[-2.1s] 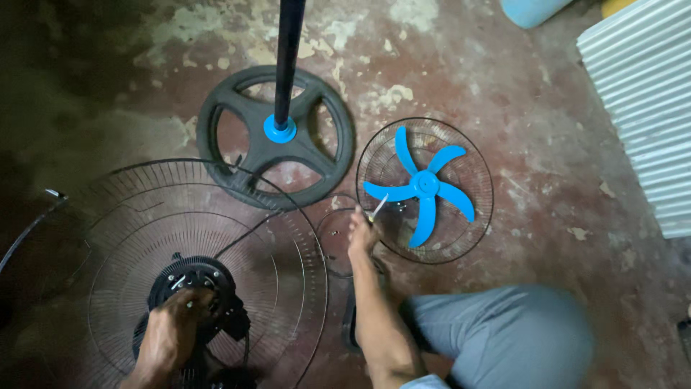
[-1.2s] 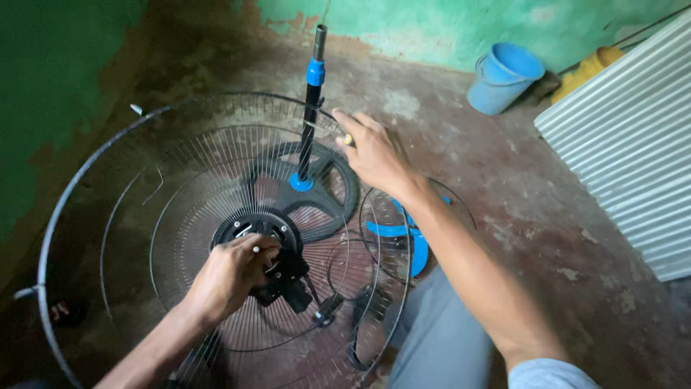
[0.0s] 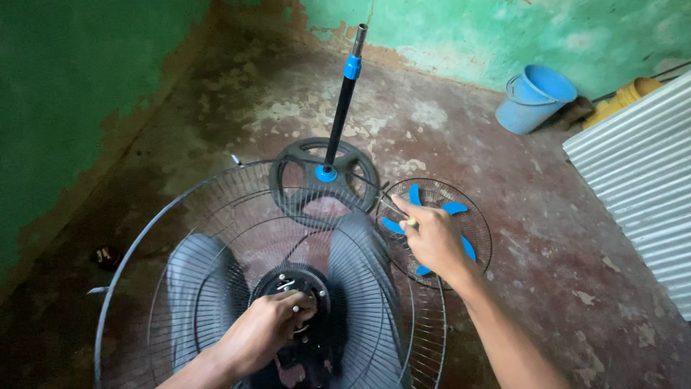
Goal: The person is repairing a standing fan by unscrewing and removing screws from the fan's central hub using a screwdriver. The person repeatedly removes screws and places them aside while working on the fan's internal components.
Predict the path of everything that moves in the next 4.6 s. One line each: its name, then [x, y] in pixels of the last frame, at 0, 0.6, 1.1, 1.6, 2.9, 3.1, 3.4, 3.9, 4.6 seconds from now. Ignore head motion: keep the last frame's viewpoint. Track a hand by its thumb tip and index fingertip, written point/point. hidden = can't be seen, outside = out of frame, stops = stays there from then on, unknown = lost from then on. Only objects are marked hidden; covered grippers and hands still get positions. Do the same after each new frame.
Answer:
yellow and gray screwdriver: [408, 220] [418, 222] [331, 251] [318, 250] [302, 262] [297, 261] [284, 263] [284, 269] hidden
small silver screw: [282, 277] [282, 277] [282, 277] [282, 277] [271, 265] [275, 269] hidden hidden hidden
left hand: [302, 320]/[311, 311] [261, 295]/[283, 265] [257, 280]/[261, 248] [277, 284]/[275, 262] [275, 285]/[274, 263] [275, 285]/[273, 263] [275, 284]/[274, 262] [274, 285]/[273, 263] [275, 284]/[267, 269]
right hand: [403, 221]/[394, 195] [397, 217]/[399, 216] [340, 255]/[338, 243] [321, 256]/[316, 236] [295, 272]/[293, 250] [287, 265]/[297, 252] [281, 273]/[277, 258] [284, 277]/[294, 268] [273, 275]/[261, 264]

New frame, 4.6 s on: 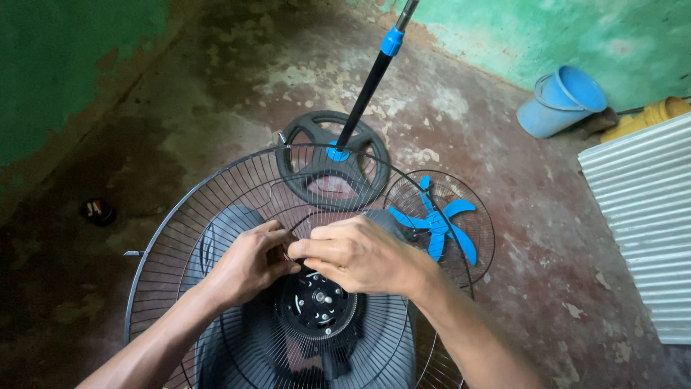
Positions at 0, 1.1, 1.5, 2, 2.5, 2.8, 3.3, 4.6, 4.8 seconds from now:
yellow and gray screwdriver: hidden hidden [338, 256] [324, 255] [323, 256] [321, 258] [322, 255] [323, 252] [322, 250]
left hand: [298, 270]/[291, 252] [304, 274]/[314, 265] [301, 275]/[304, 272] [300, 273]/[309, 261] [304, 271]/[317, 258] [304, 272]/[308, 264] [300, 265]/[309, 234] [289, 275]/[309, 226] [289, 274]/[309, 225]
right hand: [306, 266]/[296, 253] [313, 235]/[343, 268] [306, 278]/[345, 275] [295, 266]/[314, 236] [306, 272]/[324, 251] [309, 274]/[311, 257] [309, 272]/[316, 250] [313, 262]/[314, 238] [325, 251]/[317, 233]

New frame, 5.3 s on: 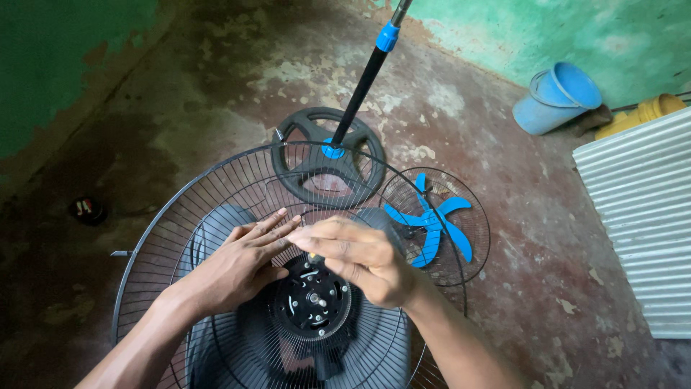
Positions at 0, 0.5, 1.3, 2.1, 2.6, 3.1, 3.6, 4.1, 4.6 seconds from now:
yellow and gray screwdriver: [314, 256] [325, 255] [327, 250] [315, 256] [318, 260] [320, 257] [318, 260] [314, 257] [315, 253]
right hand: [326, 259]/[302, 242] [321, 258]/[301, 243] [314, 264]/[326, 241] [325, 264]/[308, 245] [312, 275]/[313, 254] [329, 270]/[313, 250] [310, 278]/[307, 253] [325, 270]/[309, 250] [318, 269]/[322, 258]

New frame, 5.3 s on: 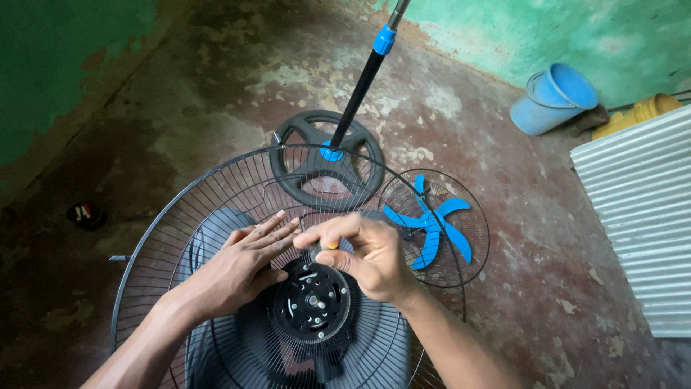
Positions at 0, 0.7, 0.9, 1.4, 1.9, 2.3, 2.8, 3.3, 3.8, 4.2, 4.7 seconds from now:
yellow and gray screwdriver: [328, 249] [320, 255] [315, 257] [325, 247] [322, 251] [317, 254] [329, 248] [323, 252] [325, 249] [320, 257] [321, 245]
right hand: [322, 258]/[327, 247] [313, 270]/[311, 242] [313, 267]/[303, 245] [303, 297]/[297, 250] [315, 265]/[307, 236] [316, 260]/[304, 246] [329, 252]/[303, 238] [313, 263]/[295, 229] [332, 256]/[309, 235] [308, 282]/[299, 248] [319, 257]/[311, 222]

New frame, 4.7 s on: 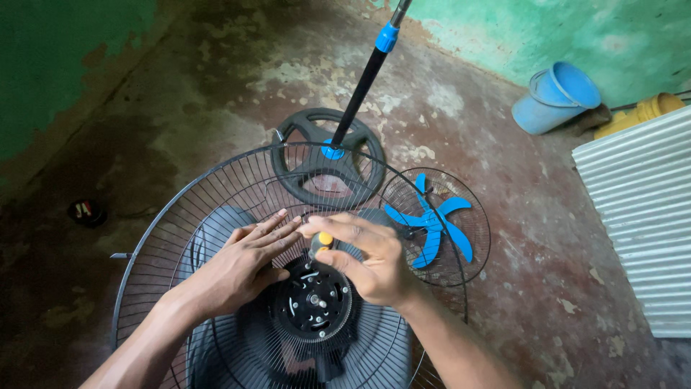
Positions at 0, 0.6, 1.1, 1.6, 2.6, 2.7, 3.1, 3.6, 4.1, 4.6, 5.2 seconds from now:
yellow and gray screwdriver: [322, 244] [321, 249] [323, 258] [329, 247] [329, 269] [329, 271] [326, 268] [334, 239] [328, 224] [331, 232] [327, 231]
small silver screw: [308, 266] [308, 265] [308, 265] hidden hidden hidden hidden hidden [269, 222] [261, 214] [276, 233]
left hand: [286, 277]/[303, 227] [286, 276]/[304, 225] [286, 277]/[306, 244] [301, 274]/[310, 250] [303, 277]/[309, 252] [304, 274]/[308, 250] [304, 274]/[306, 248] [291, 262]/[298, 249] [267, 227]/[270, 219] [254, 219]/[262, 213] [274, 240]/[281, 227]
right hand: [320, 255]/[312, 220] [317, 258]/[312, 231] [331, 264]/[314, 242] [309, 281]/[300, 251] [330, 283]/[325, 266] [332, 287]/[324, 269] [326, 283]/[321, 262] [341, 249]/[343, 220] [351, 232]/[349, 220] [333, 250]/[329, 239] [320, 239]/[344, 236]

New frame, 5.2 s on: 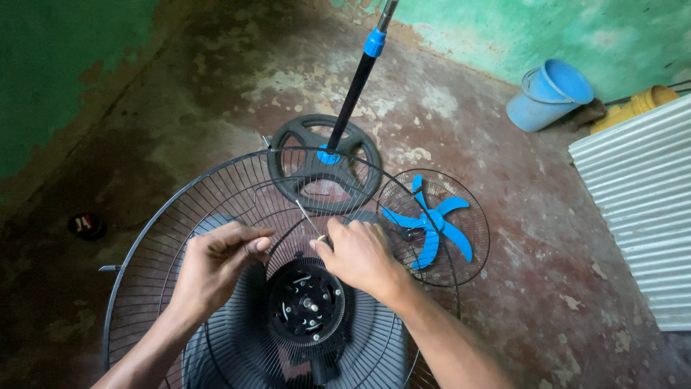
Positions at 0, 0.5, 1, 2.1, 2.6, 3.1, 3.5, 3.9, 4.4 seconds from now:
wire fan guard with black motor hub: [306, 301] [306, 301] [306, 301] [306, 301] [309, 309] [304, 302] [284, 287] [213, 261] [195, 249]
yellow and gray screwdriver: [318, 234] [306, 218] [306, 218] [306, 218] [322, 242] [323, 238] [300, 222] [224, 182] [192, 187]
small silver screw: [268, 238] [284, 265] [285, 258] [292, 251] [371, 215] [401, 237] [441, 235] [469, 194] [402, 182]
left hand: [266, 244]/[273, 232] [277, 265]/[283, 231] [274, 256]/[285, 239] [279, 256]/[286, 253] [306, 325]/[311, 299] [303, 313]/[305, 306] [275, 295]/[282, 289] [205, 260]/[217, 249] [183, 250]/[197, 241]
right hand: [313, 243]/[336, 238] [291, 271]/[283, 260] [292, 265]/[292, 255] [296, 254]/[297, 247] [374, 223]/[377, 215] [402, 243]/[408, 236] [442, 243]/[446, 238] [472, 202]/[475, 194] [403, 185]/[403, 182]

